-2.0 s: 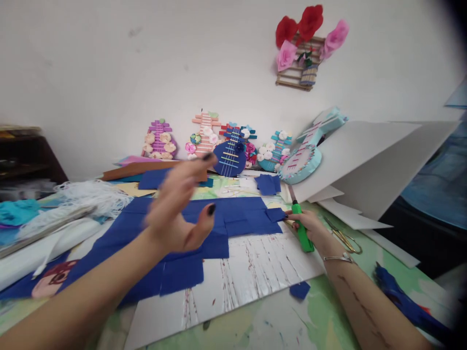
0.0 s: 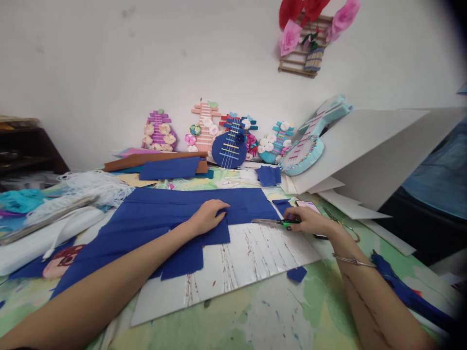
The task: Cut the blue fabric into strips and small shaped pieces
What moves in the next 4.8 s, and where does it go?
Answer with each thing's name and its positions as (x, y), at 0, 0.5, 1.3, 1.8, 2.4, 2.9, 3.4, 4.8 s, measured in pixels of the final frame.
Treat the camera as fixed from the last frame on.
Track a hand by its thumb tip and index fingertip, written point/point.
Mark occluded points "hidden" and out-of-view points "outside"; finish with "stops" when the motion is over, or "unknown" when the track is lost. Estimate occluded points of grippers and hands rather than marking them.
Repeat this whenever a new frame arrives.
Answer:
green utility knife: (285, 224) (284, 219) (245, 258) (257, 236) (261, 234) (263, 235) (264, 233) (284, 222)
left hand: (224, 213)/(231, 209) (231, 216)/(233, 206) (231, 207)/(231, 202) (231, 208)/(233, 202) (236, 212)/(235, 198) (238, 222)/(236, 206) (234, 225)/(237, 207) (232, 216)/(242, 218)
right hand: (289, 228)/(286, 222) (281, 230)/(272, 221) (242, 270)/(225, 242) (260, 242)/(241, 224) (261, 240)/(246, 225) (260, 240)/(246, 225) (261, 241)/(247, 228) (288, 226)/(286, 220)

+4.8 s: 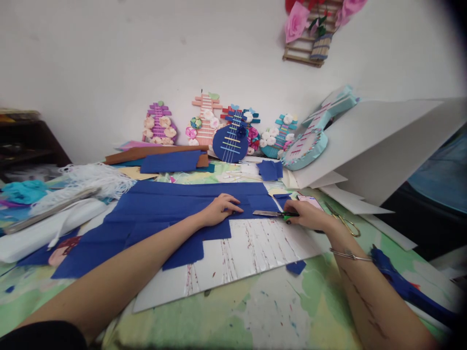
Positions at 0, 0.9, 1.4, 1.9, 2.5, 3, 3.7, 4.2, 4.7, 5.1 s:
right hand: (289, 220)/(286, 215) (285, 220)/(279, 214) (282, 218)/(276, 213) (282, 219)/(272, 214) (287, 224)/(279, 220) (287, 220)/(278, 217) (283, 219)/(274, 216) (283, 223)/(275, 221) (288, 226)/(282, 222) (289, 223)/(282, 220)

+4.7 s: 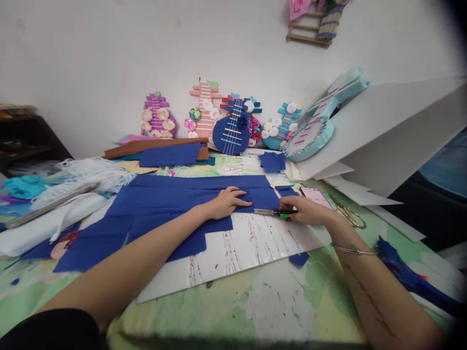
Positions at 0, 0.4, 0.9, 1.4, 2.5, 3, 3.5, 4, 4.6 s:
right hand: (291, 218)/(285, 215) (292, 215)/(285, 212) (286, 212)/(278, 210) (281, 215)/(273, 211) (288, 219)/(282, 215) (282, 218)/(276, 214) (285, 219)/(280, 216) (283, 217)/(276, 214) (288, 216)/(280, 212)

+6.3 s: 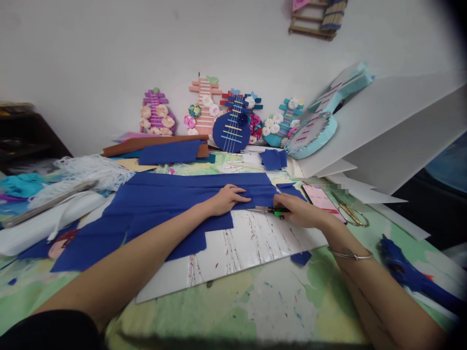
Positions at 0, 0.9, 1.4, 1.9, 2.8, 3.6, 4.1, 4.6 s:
green utility knife: (277, 212) (272, 212) (273, 211) (269, 212) stops
right hand: (286, 215)/(278, 211) (281, 214)/(273, 211) (281, 215)/(273, 212) (276, 214)/(270, 211) stops

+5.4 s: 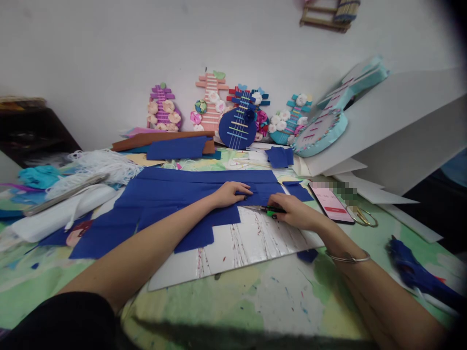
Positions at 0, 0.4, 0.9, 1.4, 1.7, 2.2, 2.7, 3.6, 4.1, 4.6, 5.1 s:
green utility knife: (271, 211) (274, 212) (272, 211) (271, 210) (269, 211) (271, 211) (269, 212) (269, 214) (271, 215) (273, 216) (286, 202)
left hand: (245, 198)/(254, 194) (245, 198)/(254, 194) (246, 198)/(253, 194) (245, 195)/(252, 192) (245, 198)/(252, 192) (245, 199)/(251, 192) (245, 199)/(250, 194) (244, 200)/(250, 194) (244, 199)/(250, 194) (244, 199)/(250, 194) (242, 190)/(246, 184)
right hand: (278, 215)/(272, 211) (282, 216)/(277, 213) (279, 215)/(273, 211) (279, 213)/(271, 210) (277, 212)/(268, 210) (280, 214)/(271, 210) (276, 215)/(270, 211) (276, 217)/(271, 215) (281, 219)/(273, 216) (282, 219)/(274, 216) (290, 205)/(286, 203)

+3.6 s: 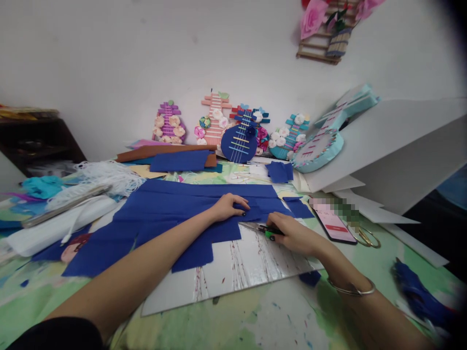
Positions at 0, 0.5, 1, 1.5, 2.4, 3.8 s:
green utility knife: (269, 231) (272, 233) (273, 233) (287, 219) (279, 215) (319, 219)
left hand: (245, 215)/(250, 209) (244, 214)/(250, 210) (244, 214)/(250, 209) (242, 205)/(247, 199) (242, 212)/(248, 212) (232, 205)/(231, 204)
right hand: (277, 235)/(272, 233) (282, 237)/(274, 234) (282, 237)/(275, 234) (291, 222)/(287, 220) (272, 225)/(270, 215) (300, 207)/(300, 201)

